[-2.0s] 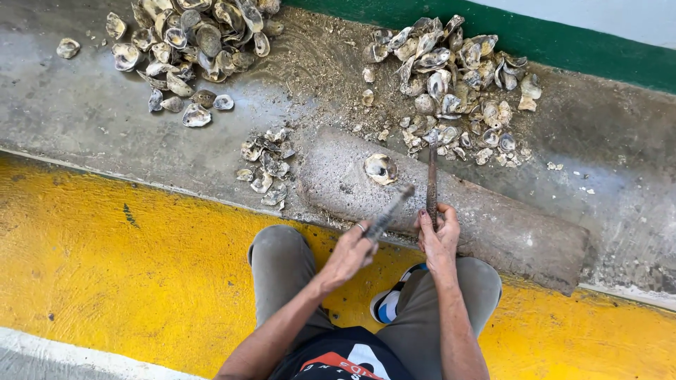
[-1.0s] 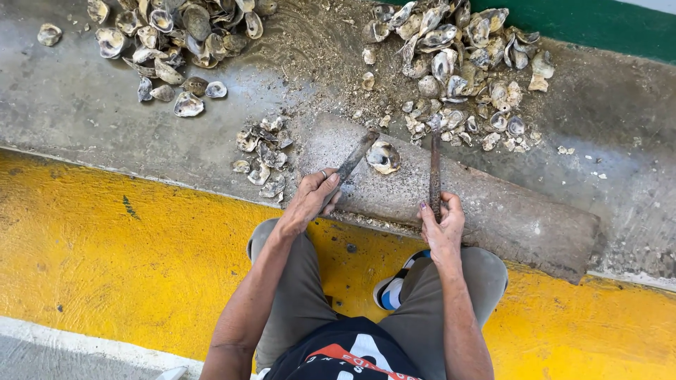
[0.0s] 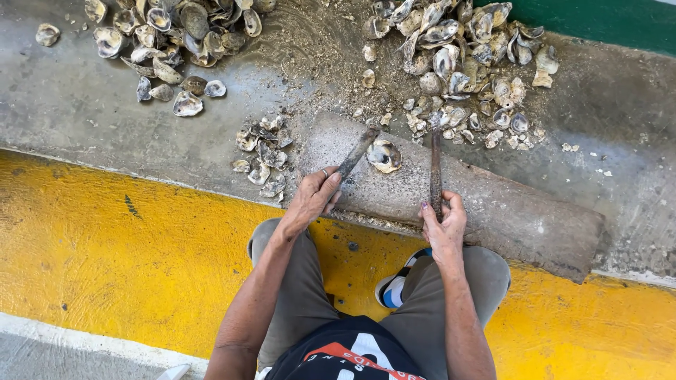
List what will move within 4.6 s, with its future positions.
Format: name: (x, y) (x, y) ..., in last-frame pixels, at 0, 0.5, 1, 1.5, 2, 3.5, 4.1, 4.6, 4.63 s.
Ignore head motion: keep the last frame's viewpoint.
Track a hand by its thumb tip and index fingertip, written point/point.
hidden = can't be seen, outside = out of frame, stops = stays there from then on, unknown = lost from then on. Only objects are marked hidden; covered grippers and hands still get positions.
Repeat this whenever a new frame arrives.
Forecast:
rusty rebar hammer: (436, 170) (413, 160) (396, 162) (409, 142) (391, 150) (400, 146) (419, 149) (438, 150) (443, 154)
gray metal punch tool: (351, 161) (358, 157) (354, 158) (356, 156) (355, 156) (364, 170) (391, 210) (398, 218) (400, 218)
cream oyster shell with dark patch: (383, 156) (383, 156) (383, 156) (383, 156) (383, 156) (383, 156) (381, 162) (396, 158) (398, 159)
left hand: (337, 175)/(345, 173) (345, 172)/(347, 164) (345, 169)/(346, 163) (346, 166)/(347, 171) (347, 166)/(346, 173) (359, 182)/(359, 172) (381, 173)/(368, 152) (390, 163)/(387, 143) (390, 162)/(386, 144)
right hand: (423, 204)/(433, 195) (420, 205)/(431, 183) (410, 203)/(413, 175) (423, 194)/(431, 166) (414, 193)/(415, 166) (393, 192)/(402, 177) (392, 198)/(408, 184) (399, 207)/(417, 189) (401, 207)/(420, 189)

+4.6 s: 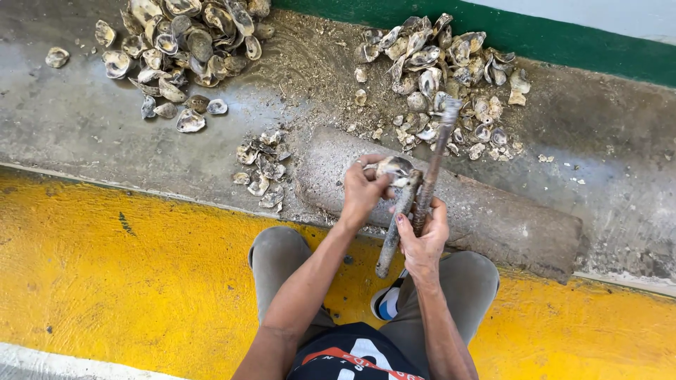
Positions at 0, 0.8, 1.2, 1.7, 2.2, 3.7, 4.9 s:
rusty rebar hammer: (435, 164) (452, 166) (447, 168) (449, 170) (447, 176) (448, 162) (437, 170)
gray metal punch tool: (397, 224) (427, 223) (424, 221) (425, 222) (423, 221) (423, 215) (374, 183)
cream oyster shell with dark patch: (394, 170) (375, 167) (340, 164) hidden hidden hidden hidden
small white oyster shell: (430, 81) (430, 81) (430, 81) (430, 81) (429, 77) (382, 162) (382, 162)
left hand: (386, 173)/(382, 156) (363, 167)/(358, 154) (334, 153)/(334, 152) (340, 83)/(340, 77) (427, 84)/(421, 61) (410, 221)/(398, 197) (364, 196)/(364, 184)
right hand: (399, 213)/(416, 196) (429, 208)/(439, 198) (430, 205)/(438, 197) (429, 205)/(437, 197) (426, 204)/(435, 195) (422, 206)/(435, 194) (420, 208)/(430, 199)

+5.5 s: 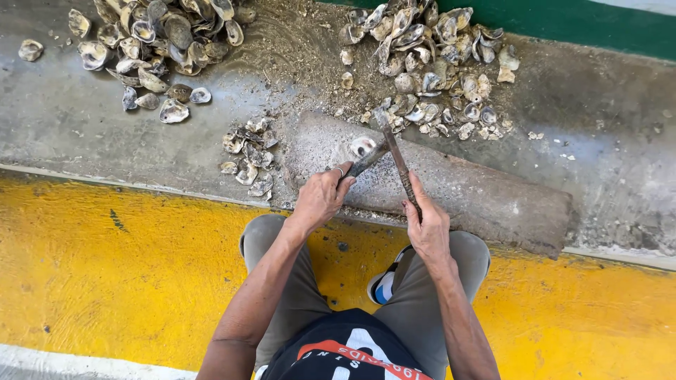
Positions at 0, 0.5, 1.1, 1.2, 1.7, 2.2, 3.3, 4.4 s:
rusty rebar hammer: (398, 161) (434, 145) (402, 160) (418, 171) (437, 141) (426, 145) (400, 163) (387, 156)
right hand: (408, 202)/(416, 172) (432, 200)/(447, 171) (413, 201)/(416, 174) (423, 210)/(424, 177) (433, 201)/(445, 171) (431, 197)/(444, 171) (406, 205)/(414, 176) (402, 203)/(407, 177)

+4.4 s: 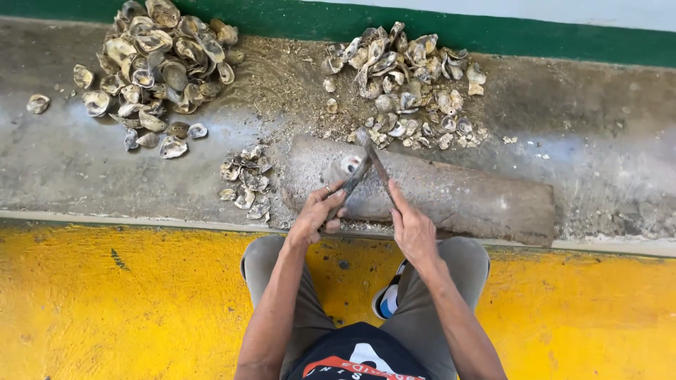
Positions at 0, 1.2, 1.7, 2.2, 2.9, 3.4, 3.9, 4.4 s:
rusty rebar hammer: (378, 167) (382, 169) (367, 169) (385, 165) (409, 158) (415, 161) stops
gray metal punch tool: (350, 185) (367, 216) (362, 217) (377, 208) (406, 204) stops
small white oyster shell: (351, 165) (357, 169) (352, 170) (361, 176) (336, 161) (326, 169) (318, 145) (319, 135)
left hand: (342, 193)/(348, 180) (352, 172)/(348, 166) (352, 173)/(347, 169) (360, 175)/(354, 177) (328, 166)/(325, 166) (312, 167)/(309, 167) (310, 146)/(306, 149) (310, 140)/(305, 142)
right hand: (396, 209)/(398, 184) (367, 213)/(384, 194) (359, 214)/(377, 189) (375, 212)/(390, 188) (403, 203)/(412, 183) stops

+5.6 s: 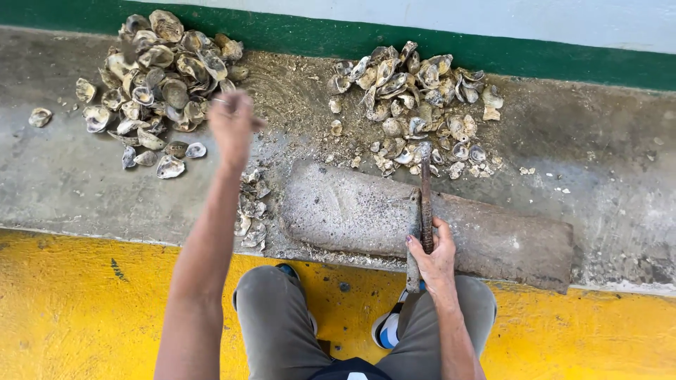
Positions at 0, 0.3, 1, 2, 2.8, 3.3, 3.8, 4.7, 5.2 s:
rusty rebar hammer: (426, 196) (426, 198) (426, 197) (399, 200) (366, 206) (381, 192) (375, 187) (389, 204) (412, 188)
gray metal punch tool: (413, 241) (413, 245) (412, 243) (399, 254) (383, 246) (388, 239) (378, 239) (362, 218) (365, 213)
small gray and cream oyster shell: hidden hidden (402, 159) (372, 215) (363, 215) (363, 210) (356, 210) stops
left hand: (245, 96)/(247, 93) (374, 140)/(376, 139) (390, 159)/(394, 145) (368, 193)/(374, 193) (363, 212)/(365, 202) (360, 210)/(366, 204) (370, 238)/(364, 220) (351, 234)/(350, 213) (354, 233)/(351, 212)
right hand: (410, 238)/(424, 220) (409, 238)/(423, 218) (408, 237)/(424, 218) (394, 245)/(412, 220) (377, 246)/(387, 220) (383, 237)/(397, 210) (370, 234)/(387, 211) (406, 243)/(407, 214) (423, 243)/(428, 215)

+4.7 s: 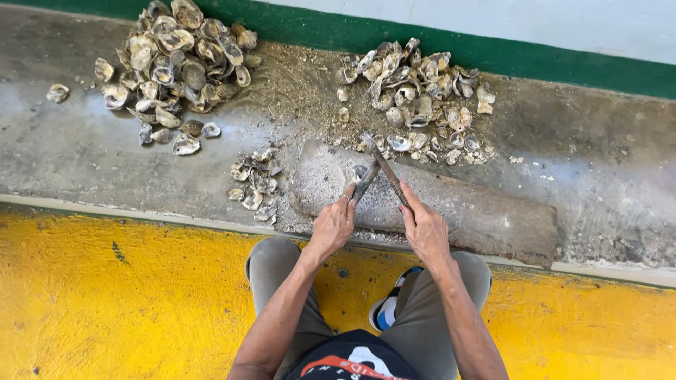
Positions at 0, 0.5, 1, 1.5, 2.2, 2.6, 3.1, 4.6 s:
rusty rebar hammer: (388, 172) (409, 156) (422, 150) (409, 153) (412, 155) (396, 172) (390, 165) (419, 152)
gray metal punch tool: (362, 186) (365, 181) (362, 180) (362, 181) (362, 182) (361, 180) (384, 218) (408, 202)
small gray and cream oyster shell: (359, 173) (359, 173) (359, 173) (359, 173) (359, 173) (359, 173) (359, 173) (365, 159)
left hand: (352, 199)/(351, 182) (354, 199)/(351, 182) (352, 197)/(351, 180) (351, 198)/(349, 182) (351, 199)/(349, 182) (350, 199)/(347, 182) (367, 212)/(367, 203) (356, 169)/(354, 166)
right hand: (402, 208)/(404, 180) (417, 206)/(423, 180) (427, 205)/(437, 178) (421, 200)/(431, 175) (424, 207)/(426, 177) (407, 209)/(410, 183) (382, 204)/(397, 182) (407, 200)/(424, 175)

